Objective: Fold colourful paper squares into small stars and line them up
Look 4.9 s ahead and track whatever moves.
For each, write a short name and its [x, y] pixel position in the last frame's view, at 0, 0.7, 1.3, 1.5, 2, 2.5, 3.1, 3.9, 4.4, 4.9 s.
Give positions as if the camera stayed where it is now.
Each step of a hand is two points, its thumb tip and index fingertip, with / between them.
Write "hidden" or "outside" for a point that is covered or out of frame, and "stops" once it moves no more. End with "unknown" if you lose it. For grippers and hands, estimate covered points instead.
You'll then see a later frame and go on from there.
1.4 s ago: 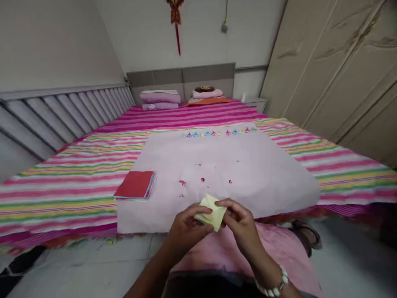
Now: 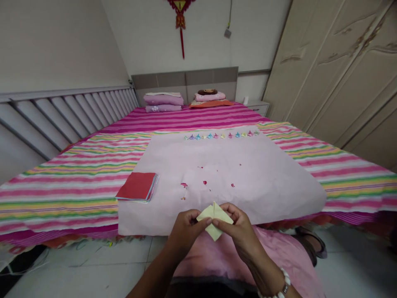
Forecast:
pale yellow folded paper: [215, 219] [216, 207] [214, 227] [216, 232] [214, 221] [212, 219] [212, 217] [211, 216] [218, 218] [226, 221]
left hand: [214, 219]/[207, 227] [215, 212]/[212, 220] [208, 218]/[203, 214] [209, 218]/[199, 213] [211, 222]/[208, 215] [211, 226]/[210, 214] [209, 223]/[210, 211] [212, 216]/[210, 217] unknown
right hand: [213, 219]/[218, 213] [217, 207]/[219, 196] [216, 227]/[213, 207] [216, 227]/[211, 208] [217, 216]/[217, 210] [214, 224]/[213, 212] [213, 220]/[211, 210] unknown

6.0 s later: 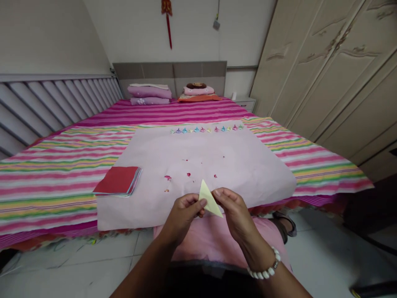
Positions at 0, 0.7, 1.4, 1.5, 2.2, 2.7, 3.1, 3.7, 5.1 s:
pale yellow folded paper: [209, 200] [206, 203] [199, 199] [200, 200] [200, 200] [201, 198] [199, 199] stops
left hand: [207, 199]/[208, 205] [204, 199]/[195, 202] [204, 200]/[203, 194] [202, 202]/[203, 193] [203, 209]/[202, 194] [198, 200]/[201, 201] [200, 202]/[201, 202] [200, 200]/[200, 210] [195, 205]/[190, 199]
right hand: [214, 191]/[212, 200] [205, 202]/[204, 200] [208, 201]/[198, 199] [209, 201]/[199, 199] [208, 201]/[205, 193] [205, 203]/[202, 205] [205, 199]/[203, 205] [199, 203]/[202, 207] [198, 212]/[199, 209]

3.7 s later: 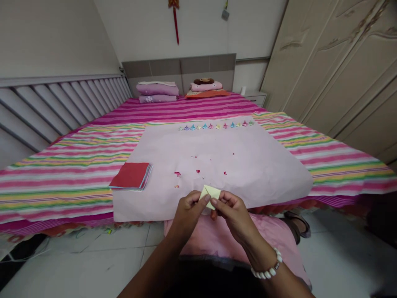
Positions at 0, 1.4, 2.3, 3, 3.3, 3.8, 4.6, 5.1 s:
pale yellow folded paper: [210, 196] [210, 198] [213, 204] [213, 203] [213, 200] [214, 201] [211, 204] [212, 205]
left hand: [212, 195]/[212, 206] [207, 201]/[202, 195] [214, 208]/[215, 202] [213, 205]/[215, 205] [215, 209]/[212, 200] [212, 205]/[212, 199] [217, 213]/[215, 202] [210, 208]/[214, 204]
right hand: [211, 198]/[214, 203] [209, 207]/[210, 204] [215, 206]/[218, 203] [219, 207]/[218, 204] [218, 206]/[216, 192] [217, 206]/[219, 188] [218, 207]/[218, 204] [222, 206]/[217, 202]

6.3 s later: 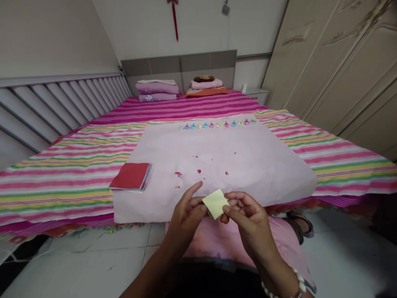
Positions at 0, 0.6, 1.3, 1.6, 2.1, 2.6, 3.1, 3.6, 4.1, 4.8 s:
pale yellow folded paper: [215, 203] [213, 203] [215, 197] [214, 203] [218, 208] [214, 208] [216, 216] [217, 213] [215, 213] [213, 201]
left hand: [206, 205]/[204, 184] [216, 204]/[213, 213] [216, 204]/[216, 211] [212, 202]/[210, 217] [218, 212]/[221, 225] [213, 209]/[216, 212] [207, 211]/[214, 209] [215, 216]/[211, 216] [215, 210]/[212, 214] [211, 204]/[211, 208]
right hand: [224, 205]/[226, 197] [217, 208]/[220, 196] [221, 202]/[221, 212] [228, 214]/[219, 195] [220, 210]/[223, 214] [215, 212]/[218, 211] [220, 213]/[220, 208] [220, 216]/[217, 201] [217, 213]/[220, 215] [222, 205]/[221, 207]

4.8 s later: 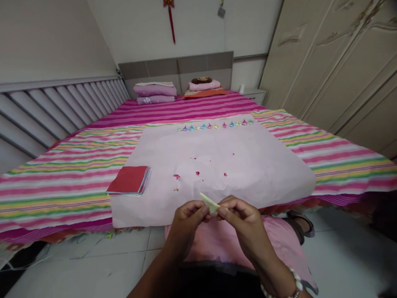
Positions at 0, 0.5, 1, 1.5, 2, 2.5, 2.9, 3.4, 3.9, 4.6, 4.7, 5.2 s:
pale yellow folded paper: [211, 204] [216, 215] [216, 207] [213, 211] [214, 209] [211, 209] [212, 212] [211, 211] [208, 206] [210, 208] stops
left hand: [209, 207]/[209, 211] [211, 214]/[211, 216] [216, 214]/[212, 201] [211, 209]/[208, 209] [215, 218]/[217, 213] [212, 207]/[211, 201] [212, 203]/[211, 211] [212, 204]/[206, 215] [211, 202]/[209, 212] [211, 213]/[203, 209] [210, 211]/[204, 209] [211, 213]/[208, 207]
right hand: [220, 208]/[220, 210] [218, 209]/[217, 211] [218, 208]/[211, 202] [215, 208]/[215, 206] [216, 205]/[215, 207] [211, 213]/[213, 211] [204, 216]/[210, 225] [205, 215]/[209, 226] [208, 212]/[211, 215] [212, 213]/[217, 207] [211, 213]/[218, 207] [209, 213]/[214, 207]

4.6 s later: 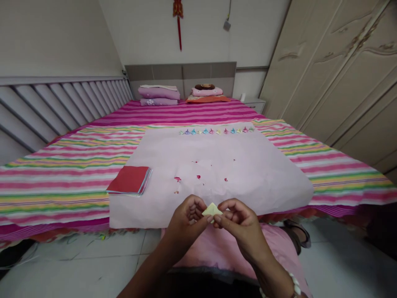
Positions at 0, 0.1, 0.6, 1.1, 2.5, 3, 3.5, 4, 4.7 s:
pale yellow folded paper: [212, 211] [212, 211] [211, 212] [210, 214] [211, 212] [211, 209] [213, 203] [216, 216] [213, 212]
left hand: [214, 216]/[206, 212] [213, 215]/[206, 212] [213, 216]/[210, 210] [213, 215]/[212, 213] [210, 218]/[204, 210] [210, 211]/[203, 202] [212, 206]/[210, 206] [213, 215]/[216, 217] [216, 215]/[212, 214]
right hand: [214, 216]/[219, 210] [214, 216]/[220, 211] [212, 216]/[216, 210] [212, 216]/[213, 214] [211, 217]/[213, 218] [216, 211]/[216, 216] [215, 210]/[215, 211] [217, 216]/[216, 212] [214, 216]/[218, 214]

